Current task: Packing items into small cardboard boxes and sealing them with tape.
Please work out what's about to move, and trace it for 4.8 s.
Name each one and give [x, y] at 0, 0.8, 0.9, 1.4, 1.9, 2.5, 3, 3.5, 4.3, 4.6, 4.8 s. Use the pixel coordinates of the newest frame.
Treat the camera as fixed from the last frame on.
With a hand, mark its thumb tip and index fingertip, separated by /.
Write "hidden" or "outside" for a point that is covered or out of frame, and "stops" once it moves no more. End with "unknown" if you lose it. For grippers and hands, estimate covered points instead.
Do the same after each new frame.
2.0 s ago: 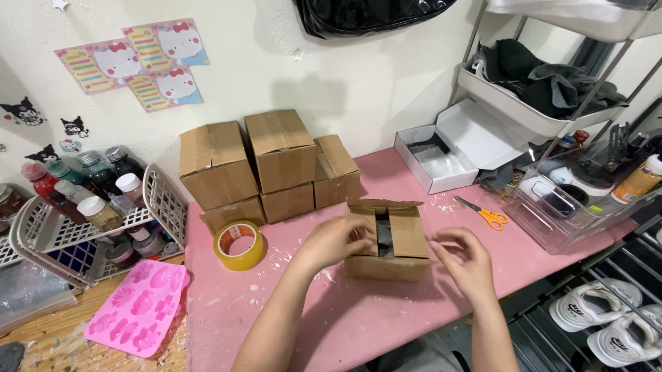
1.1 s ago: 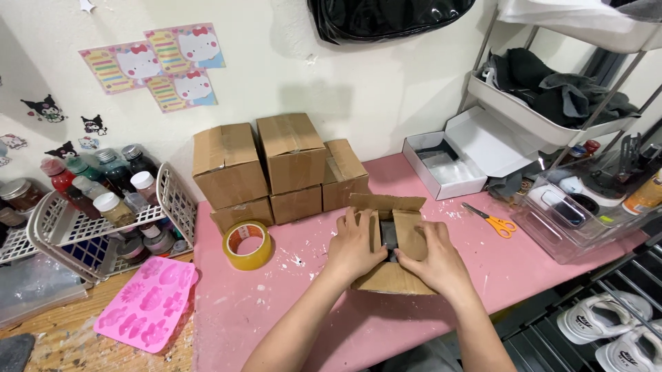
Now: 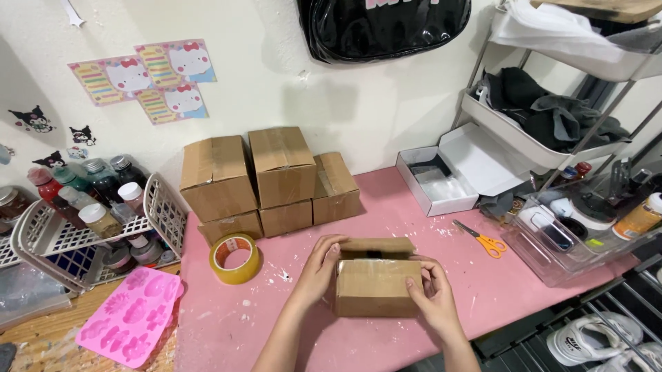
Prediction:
small brown cardboard box: [378, 278] [376, 273] [376, 273] [376, 274] [378, 266] [380, 251] stops
roll of yellowish packing tape: [235, 257] [235, 257] [235, 257] [235, 257] [278, 259] [354, 258] [390, 291] [385, 298] [392, 299] stops
left hand: [340, 252]/[348, 239] [370, 281]/[366, 253] [374, 287]/[369, 256] [290, 262]/[277, 241] [289, 273]/[284, 261] [333, 270]/[341, 254] [369, 325]/[371, 299] [366, 296]/[370, 279] [377, 306]/[380, 293] [375, 302]/[375, 288] [373, 302]/[376, 285]
right hand: [406, 283]/[409, 264] [403, 278]/[397, 258] [401, 278]/[394, 259] [392, 285]/[387, 262] [390, 273]/[387, 253] [397, 261]/[396, 237] [400, 288]/[401, 260] [397, 298]/[389, 285] [401, 303]/[390, 294] [404, 302]/[393, 289] [403, 302]/[395, 288]

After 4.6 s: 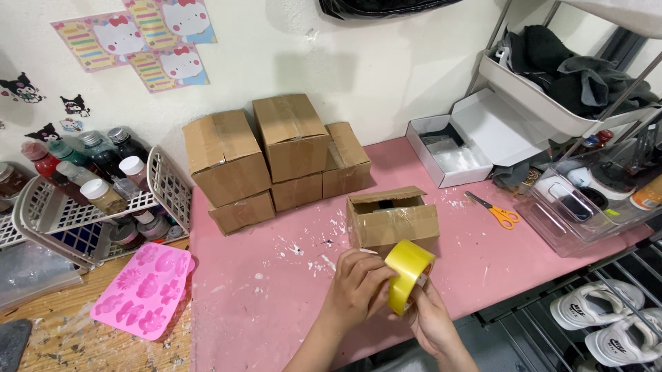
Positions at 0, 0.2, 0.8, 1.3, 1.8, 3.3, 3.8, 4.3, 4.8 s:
small brown cardboard box: [393, 223] [393, 223] [393, 223] [393, 223] [393, 223] [393, 223] [393, 223] [393, 223] [384, 235]
roll of yellowish packing tape: [408, 277] [410, 277] [422, 278] [423, 297] [428, 291] [420, 310] [429, 312] [446, 331] [469, 366]
left hand: [390, 285]/[391, 271] [387, 284]/[392, 267] [393, 284]/[403, 266] [418, 313]/[415, 287] [424, 305]/[419, 293] [429, 307]/[430, 301] [429, 291]/[428, 283] [465, 300]/[460, 289] [471, 327]/[467, 317]
right hand: [417, 281]/[404, 268] [416, 281]/[407, 267] [421, 289]/[420, 269] [400, 308]/[444, 262] [421, 289]/[423, 269] [414, 292]/[424, 275] [416, 289]/[415, 277] [426, 311]/[427, 266] [406, 226]/[402, 210]

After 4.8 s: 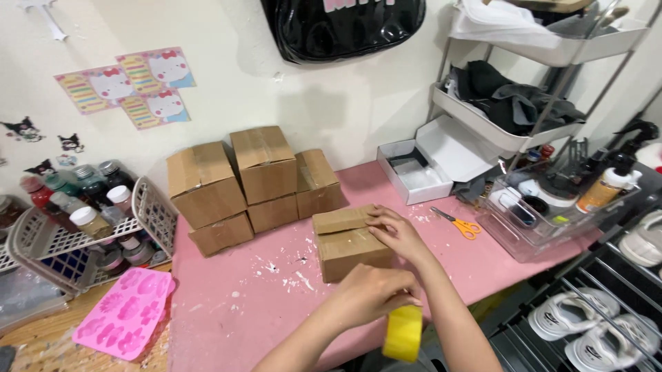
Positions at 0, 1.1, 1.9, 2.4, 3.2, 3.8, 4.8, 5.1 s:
small brown cardboard box: [352, 243] [334, 259] [338, 266] [335, 263] [339, 260] [340, 257] [342, 242] [352, 241]
roll of yellowish packing tape: [403, 332] [396, 299] [372, 267] [374, 253] [386, 281] [385, 296] [354, 296] [354, 296]
left hand: [413, 305]/[410, 298] [393, 241]/[389, 240] [347, 225]/[341, 225] [346, 231]/[338, 234] [337, 235]/[338, 228] [336, 233]/[335, 217] [346, 243]/[345, 222] [355, 244]/[359, 224]
right hand: [371, 233]/[366, 219] [394, 290]/[392, 261] [361, 302]/[375, 263] [381, 281]/[394, 252] [386, 304]/[386, 272] [385, 329]/[399, 282] [373, 242]/[363, 228] [463, 236]/[473, 229]

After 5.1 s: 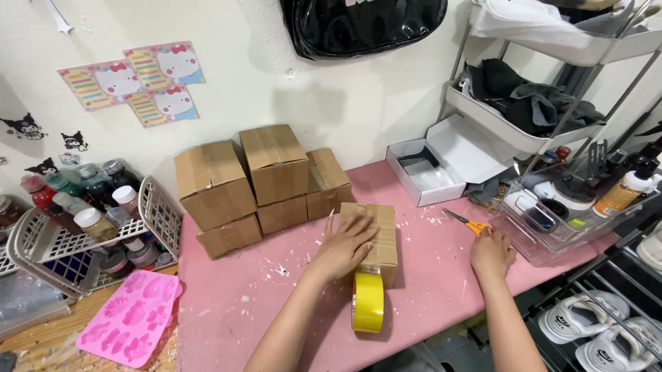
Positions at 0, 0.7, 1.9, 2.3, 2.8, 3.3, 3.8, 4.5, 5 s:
small brown cardboard box: [367, 243] [368, 238] [369, 237] [370, 237] [367, 240] [366, 241] [358, 233] [361, 226] [358, 223]
roll of yellowish packing tape: [367, 302] [367, 302] [367, 302] [367, 302] [367, 302] [367, 302] [367, 302] [394, 291] [411, 281]
orange-handled scissors: [470, 224] [457, 249] [404, 271] [389, 268] [455, 242] stops
left hand: [371, 246]/[373, 225] [381, 278]/[378, 223] [375, 243]/[380, 225] [376, 243]/[380, 224] [381, 266]/[379, 225] [380, 267]/[380, 228] [365, 245]/[369, 224] [368, 243]/[371, 215] [402, 269]/[400, 253]
right hand: [477, 238]/[487, 231] [471, 264]/[479, 254] [428, 283]/[439, 281] [413, 277]/[417, 281] [469, 256]/[472, 255] [417, 242]/[415, 224] [373, 223]/[372, 210] [393, 318]/[392, 306] [409, 314]/[409, 297]

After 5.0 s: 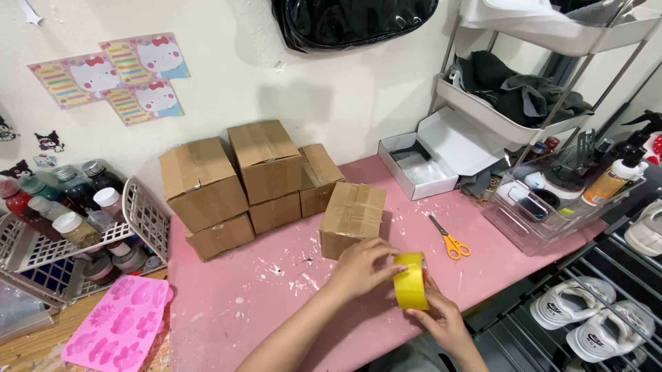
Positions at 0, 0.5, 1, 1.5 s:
right hand: [409, 314]/[408, 296] [402, 309]/[403, 295] [426, 280]/[444, 261] [416, 276]/[414, 263]

